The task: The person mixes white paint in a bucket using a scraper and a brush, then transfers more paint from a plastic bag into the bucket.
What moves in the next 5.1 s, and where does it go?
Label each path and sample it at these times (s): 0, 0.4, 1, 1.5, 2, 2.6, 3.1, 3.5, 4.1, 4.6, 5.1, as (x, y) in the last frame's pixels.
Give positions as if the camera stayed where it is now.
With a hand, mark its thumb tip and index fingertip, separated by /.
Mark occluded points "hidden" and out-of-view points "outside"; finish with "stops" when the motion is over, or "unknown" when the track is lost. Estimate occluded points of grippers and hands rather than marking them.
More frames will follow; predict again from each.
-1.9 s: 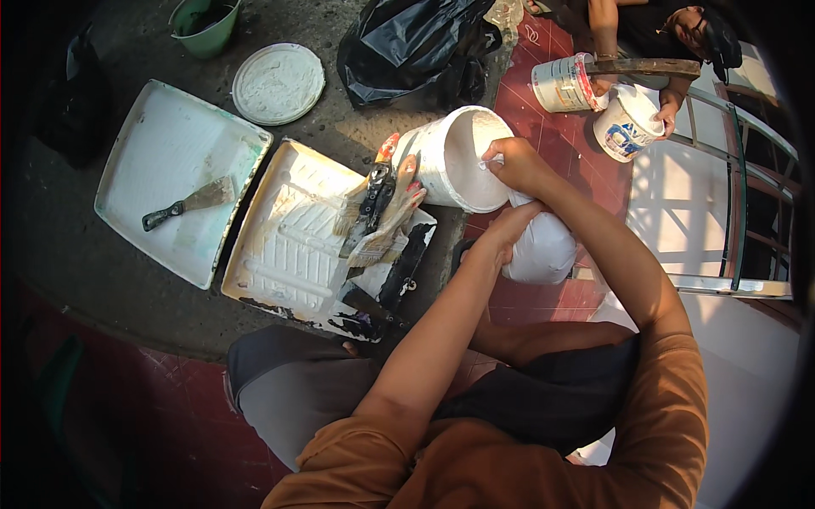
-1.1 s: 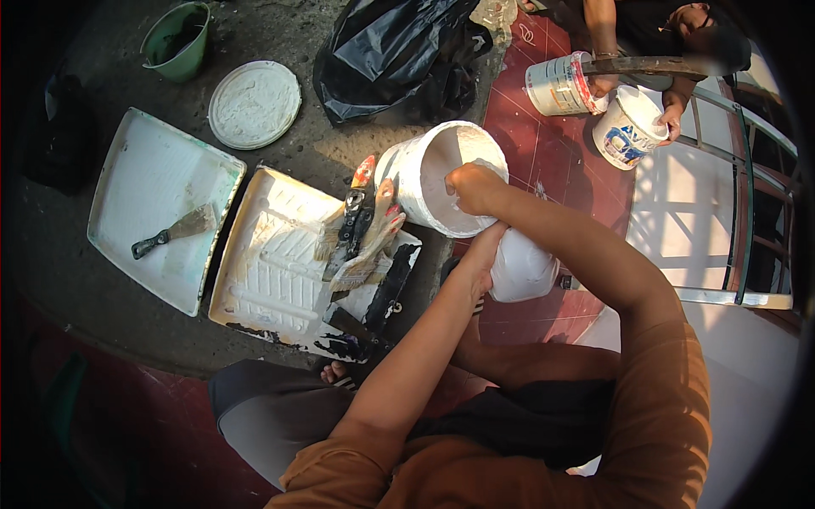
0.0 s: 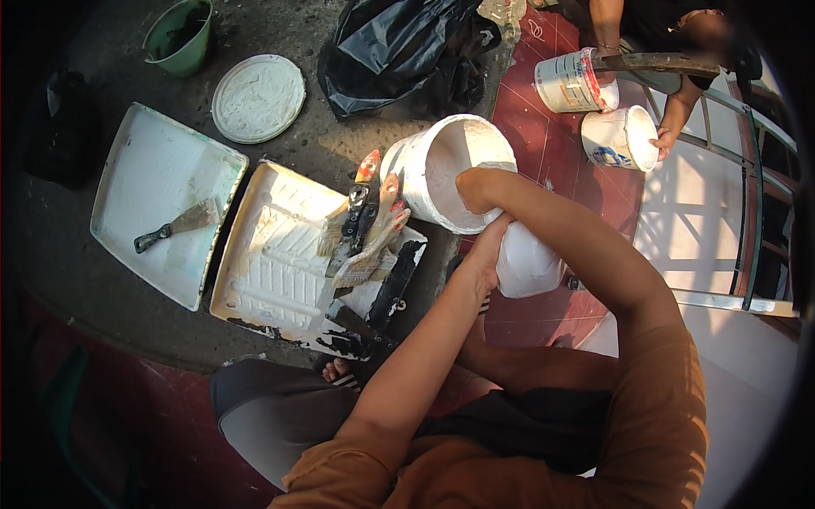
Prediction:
white plastic bag of paint: (527, 260) (530, 259) (556, 267) (465, 302) (273, 287) (276, 238) (273, 239) (270, 233) stops
left hand: (516, 203)/(539, 214) (517, 205)/(541, 214) (568, 249)/(559, 242) (501, 253)/(480, 215) (297, 264)/(275, 233) (281, 226)/(233, 217) (245, 219)/(235, 209) (230, 211)/(232, 209) (227, 207)/(226, 206) (192, 186)/(195, 184) (139, 152)/(134, 130)
right hand: (472, 206)/(478, 201) (478, 202)/(481, 200) (538, 178)/(536, 148) (535, 170)/(527, 127) (279, 235)/(268, 189) (290, 169)/(277, 149) (322, 172)/(299, 172) (321, 176)/(295, 176) (310, 181)/(293, 179) (312, 182)/(287, 187) (311, 173)/(283, 174)

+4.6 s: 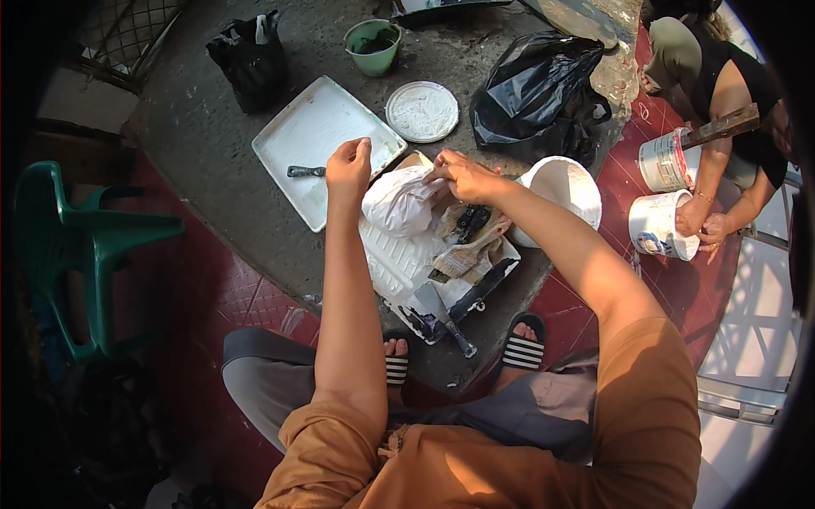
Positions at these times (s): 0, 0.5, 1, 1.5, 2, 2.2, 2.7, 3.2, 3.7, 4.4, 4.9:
white plastic bag of paint: (400, 201) (405, 198) (415, 194) stops
large plain white bucket: (560, 197) (560, 197) (560, 197) (560, 197) (560, 197) (560, 197) (560, 197) (574, 223) (581, 206) (565, 203) (572, 203)
left hand: (366, 139)/(365, 143) (378, 78)/(367, 72) (398, 220)/(394, 197) (431, 218)/(424, 199) (408, 212)/(403, 194) (406, 216)/(401, 198) (419, 251)/(410, 227) (417, 256)/(414, 232) (427, 262)/(424, 234) (413, 273)/(411, 242) (431, 278)/(423, 236)
right hand: (448, 182)/(428, 180) (450, 174)/(430, 168) (611, 131)/(610, 123) (550, 152)/(555, 148) (555, 138)/(563, 135) (562, 143)/(564, 140) (628, 212)/(633, 214) (586, 250)/(584, 251) (595, 238)/(589, 244) (590, 226)/(588, 226) (483, 335)/(495, 333)

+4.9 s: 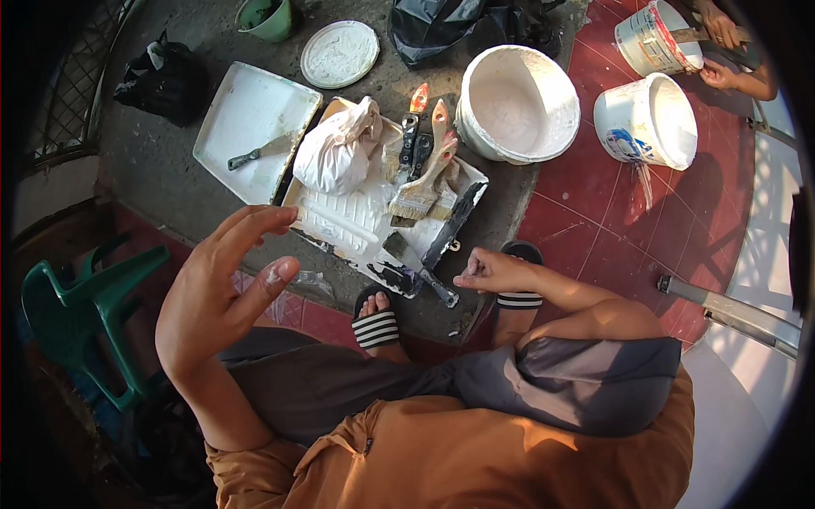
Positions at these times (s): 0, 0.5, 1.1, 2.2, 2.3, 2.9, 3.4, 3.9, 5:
metal scraper with dark handle: (419, 268) (441, 250) (507, 99) (500, 106) (499, 104) (488, 109) (484, 124) (490, 106) (490, 99)
left hand: (297, 266)/(289, 216) (299, 275)/(289, 220) (304, 282)/(293, 231) (307, 290)/(299, 231) (308, 289)/(299, 231) (305, 293)/(294, 235) (307, 293)/(297, 236) stops
right hand: (457, 281)/(474, 273) (475, 252)/(466, 243) (512, 105)/(518, 96) (510, 118)/(513, 112) (507, 116)/(510, 110) (500, 117)/(503, 111) (495, 126)/(496, 117) (494, 115)/(499, 108) (493, 107)/(500, 104)

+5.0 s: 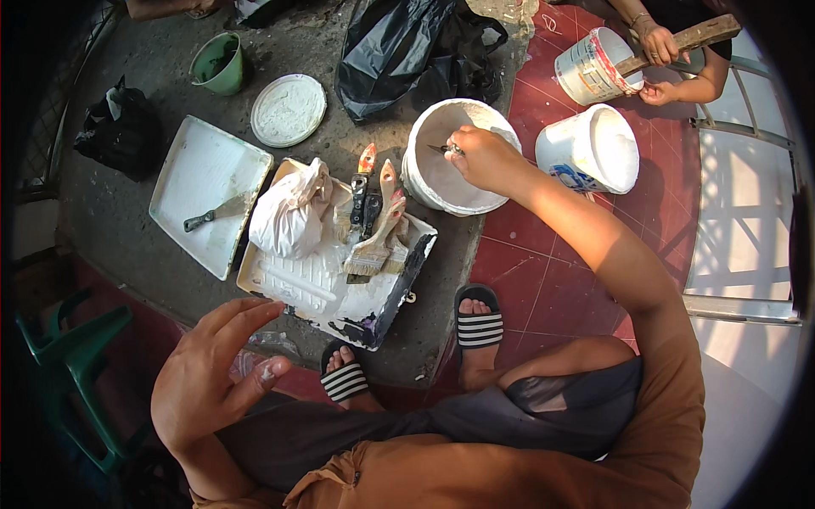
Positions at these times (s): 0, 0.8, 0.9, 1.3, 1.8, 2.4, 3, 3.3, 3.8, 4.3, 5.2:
metal scraper with dark handle: (446, 149) (443, 172) (463, 171) (443, 150) (452, 140) (440, 148) (440, 155) (468, 148) (472, 159) (440, 158) (450, 140)
right hand: (448, 156)/(455, 151) (452, 170)/(456, 163) (467, 171)/(472, 164) (448, 157)/(453, 152) (456, 146)/(462, 139) (448, 152)/(451, 145) (449, 163)/(450, 152) (476, 156)/(476, 147) (482, 165)/(482, 158) (452, 163)/(453, 152) (456, 147)/(459, 139)

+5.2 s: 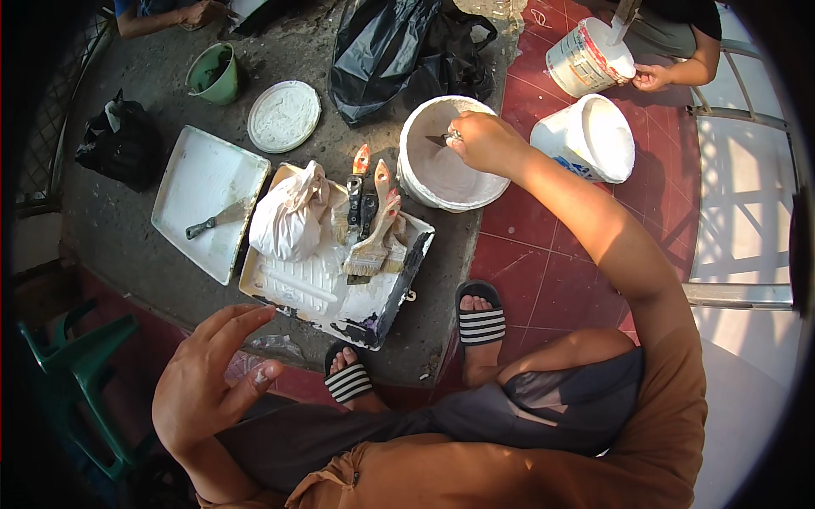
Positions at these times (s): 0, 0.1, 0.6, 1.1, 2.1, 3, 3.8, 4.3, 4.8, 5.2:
metal scraper with dark handle: (444, 137) (457, 138) (441, 140) (433, 173) (453, 148) (428, 157) (442, 172) (430, 154) (437, 150) (461, 134)
right hand: (450, 145)/(453, 136) (459, 142)/(467, 135) (449, 142)/(456, 141) (438, 172)/(442, 166) (454, 148)/(465, 146) (433, 158)/(438, 151) (445, 170)/(449, 160) (438, 153)/(442, 146) (446, 149)/(450, 143) (466, 133)/(475, 131)

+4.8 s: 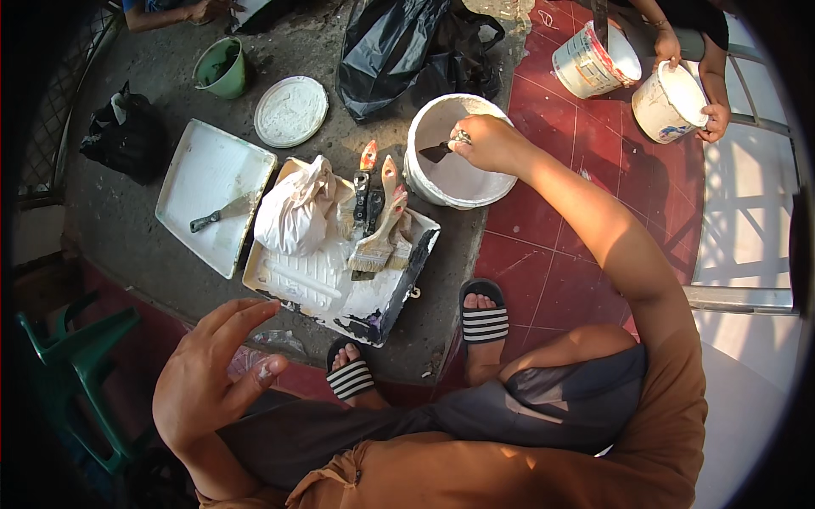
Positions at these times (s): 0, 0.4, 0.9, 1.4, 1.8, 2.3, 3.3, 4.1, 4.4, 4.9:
metal scraper with dark handle: (444, 148) (468, 132) (473, 148) (450, 162) (447, 136) (467, 147) (433, 154) (459, 161) (437, 142) (444, 136)
left hand: (288, 366)/(269, 308) (283, 363)/(269, 305) (289, 364)/(271, 308) (287, 367)/(268, 309) (291, 364)/(274, 306) (294, 358)/(276, 304) (304, 352)/(288, 300) (305, 366)/(285, 311) stops
right hand: (454, 146)/(458, 141) (474, 131)/(482, 129) (480, 148)/(487, 143) (461, 163)/(463, 155) (451, 145)/(456, 140) (471, 153)/(477, 149) (436, 157)/(441, 149) (458, 153)/(467, 149) (443, 147)/(447, 141) (447, 138)/(457, 134)

